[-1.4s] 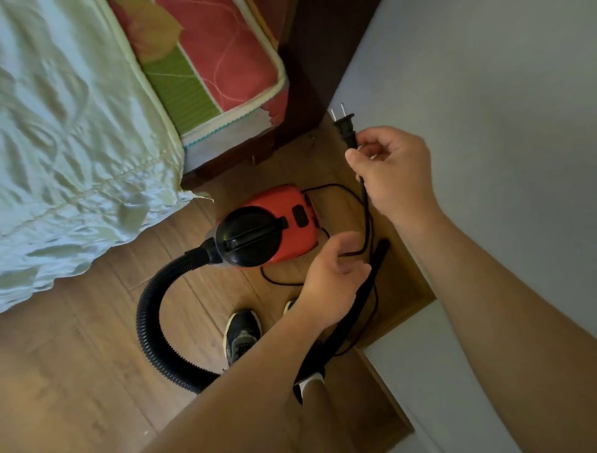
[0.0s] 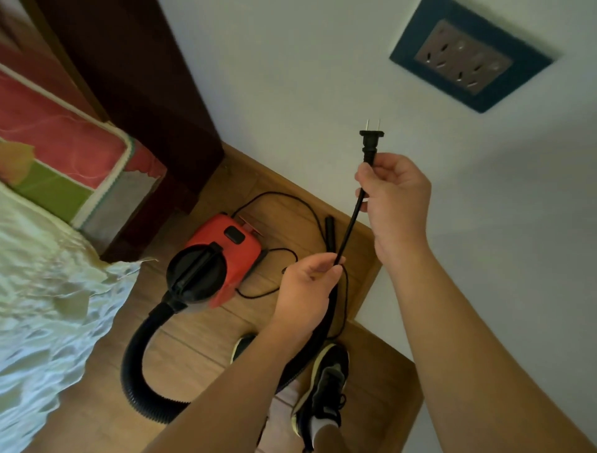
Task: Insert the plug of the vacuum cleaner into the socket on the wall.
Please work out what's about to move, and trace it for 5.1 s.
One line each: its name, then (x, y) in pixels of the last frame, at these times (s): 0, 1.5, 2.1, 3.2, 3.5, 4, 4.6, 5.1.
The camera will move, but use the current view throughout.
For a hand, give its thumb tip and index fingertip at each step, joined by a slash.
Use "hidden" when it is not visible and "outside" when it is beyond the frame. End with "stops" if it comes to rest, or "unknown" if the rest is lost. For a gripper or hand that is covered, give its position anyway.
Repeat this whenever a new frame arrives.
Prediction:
black power plug with cord: (370, 143) (472, 86) (478, 76) (478, 70) (482, 66) stops
left hand: (336, 266)/(342, 255) (357, 247)/(368, 231) (364, 237)/(378, 223) (374, 231)/(389, 219) (377, 236)/(395, 221) (373, 237)/(384, 223) (356, 245)/(363, 224) (345, 238)/(342, 204)
right hand: (360, 165)/(365, 158) (452, 109)/(449, 103) (464, 90)/(445, 99) (462, 84)/(449, 87) (469, 81)/(446, 92) (466, 80)/(447, 89) (474, 76)/(451, 95) (469, 83)/(444, 97)

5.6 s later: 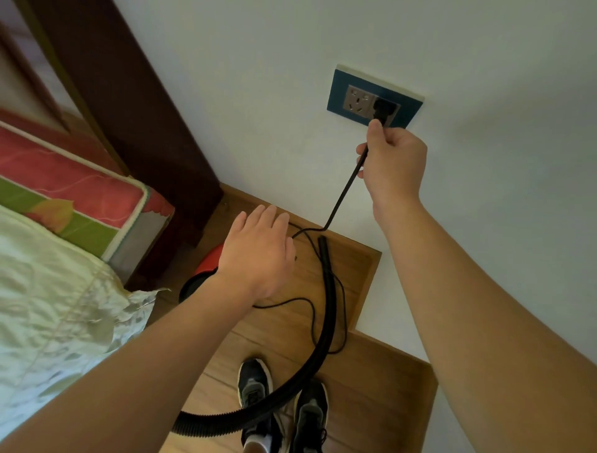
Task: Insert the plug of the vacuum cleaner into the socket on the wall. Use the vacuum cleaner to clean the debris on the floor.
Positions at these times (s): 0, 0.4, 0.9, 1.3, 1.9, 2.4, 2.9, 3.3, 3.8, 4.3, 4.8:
black ribbed vacuum cleaner hose: (252, 414) (252, 414) (252, 414) (252, 414) (252, 414) (252, 414) (252, 414) (252, 414) (233, 422) (213, 422) (180, 443)
left hand: (289, 234)/(285, 210) (250, 241)/(245, 216) (179, 261)/(179, 237) (92, 284)/(93, 266) (43, 354)/(36, 339) (52, 436)/(40, 425) (118, 450)/(114, 444) (145, 441)/(144, 437) (151, 438)/(158, 436) (167, 427)/(149, 433) (119, 440)/(99, 443)
right hand: (375, 122)/(362, 134) (349, 147)/(364, 126) (234, 226)/(246, 200) (167, 236)/(179, 206) (110, 291)/(105, 264) (93, 365)/(88, 348) (145, 403)/(126, 398) (171, 400)/(145, 415) (162, 406)/(142, 415) (135, 398)/(114, 404) (113, 414)/(98, 425)

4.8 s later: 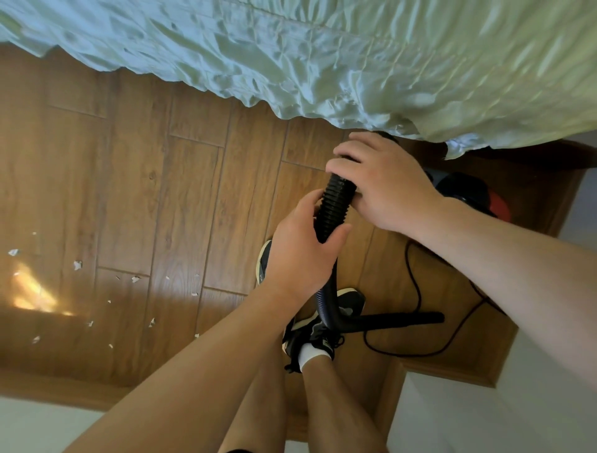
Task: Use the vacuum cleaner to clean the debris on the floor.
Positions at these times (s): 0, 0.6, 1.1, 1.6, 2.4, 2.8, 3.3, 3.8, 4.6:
black ribbed vacuum cleaner hose: (327, 276) (298, 212) (255, 177) (192, 132) (104, 138) (90, 137) (105, 180) (83, 230) (59, 283)
left hand: (348, 225)/(332, 192) (323, 213)/(312, 178) (286, 192)/(276, 173) (227, 174)/(212, 138) (155, 173)/(121, 153) (105, 155)/(75, 141) (95, 153)/(95, 164) (100, 188)/(67, 195) (83, 223)/(66, 226)
right hand: (355, 188)/(339, 172) (332, 179)/(307, 161) (317, 149)/(293, 121) (261, 122)/(254, 95) (184, 149)/(188, 115) (168, 165)/(183, 136) (186, 202)/(194, 175) (141, 241)/(129, 217) (116, 272)/(91, 248)

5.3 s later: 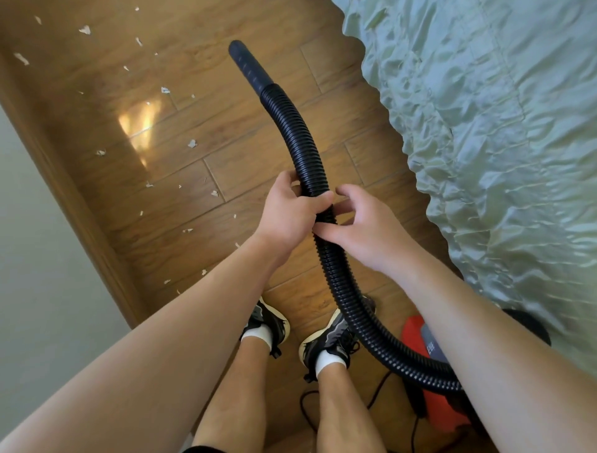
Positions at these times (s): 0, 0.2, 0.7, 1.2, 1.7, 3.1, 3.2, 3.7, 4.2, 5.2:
black ribbed vacuum cleaner hose: (345, 290) (354, 301) (355, 329) (340, 354) (365, 411) outside outside outside outside outside
left hand: (328, 197)/(309, 177) (332, 207)/(320, 189) (296, 141)/(296, 158) (298, 158)/(288, 149) (347, 200)/(338, 194) (443, 357)/(447, 348) (443, 363)/(447, 354) (434, 376)/(433, 358) (433, 386)/(429, 364) (426, 379)/(424, 360)
right hand: (312, 222)/(330, 186) (312, 230)/(316, 201) (310, 260)/(324, 212) (296, 230)/(313, 189) (333, 282)/(347, 239) (401, 396)/(429, 374) (402, 402)/(429, 380) (422, 430)/(442, 415) outside/(482, 452) (440, 431)/(471, 424)

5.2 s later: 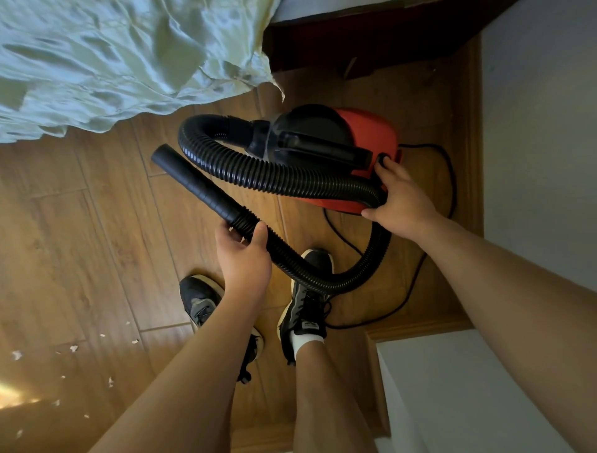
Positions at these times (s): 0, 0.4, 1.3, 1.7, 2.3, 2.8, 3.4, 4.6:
black ribbed vacuum cleaner hose: (375, 252) (375, 251) (343, 259) (307, 288) (259, 316) (155, 405) outside (126, 361)
left hand: (258, 223)/(242, 214) (260, 223)/(244, 214) (225, 229)/(206, 218) (184, 234)/(167, 221) (97, 259)/(84, 247) outside outside (42, 356)/(60, 348)
right hand: (362, 211)/(378, 161) (362, 209)/(377, 161) (349, 216)/(370, 172) (314, 233)/(318, 181) (146, 309)/(134, 246) (66, 358)/(26, 320) outside (50, 378)/(42, 361)

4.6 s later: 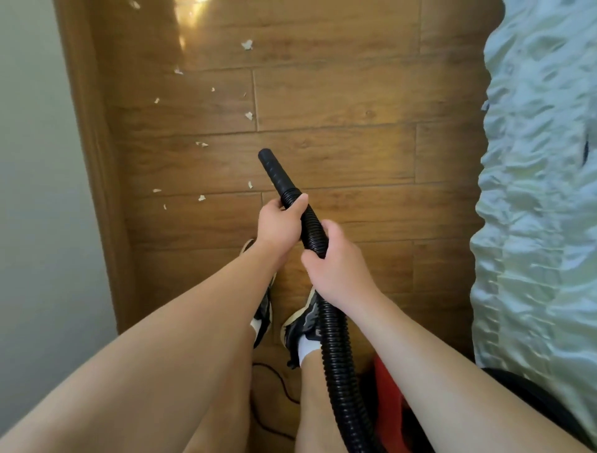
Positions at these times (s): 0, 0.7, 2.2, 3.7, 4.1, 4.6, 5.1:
black ribbed vacuum cleaner hose: (340, 374) (324, 381) (287, 355) (256, 310) (285, 301) (309, 290) (340, 277)
left hand: (302, 195)/(302, 203) (286, 227)/(292, 233) (222, 218)/(228, 225) (168, 196)/(173, 203) (211, 191)/(212, 196) (242, 177)/(244, 186) (271, 162)/(268, 172)
right hand: (305, 249)/(311, 222) (279, 275)/(290, 251) (217, 258)/(215, 247) (166, 233)/(171, 227) (201, 224)/(211, 212) (235, 209)/(242, 208) (267, 192)/(273, 189)

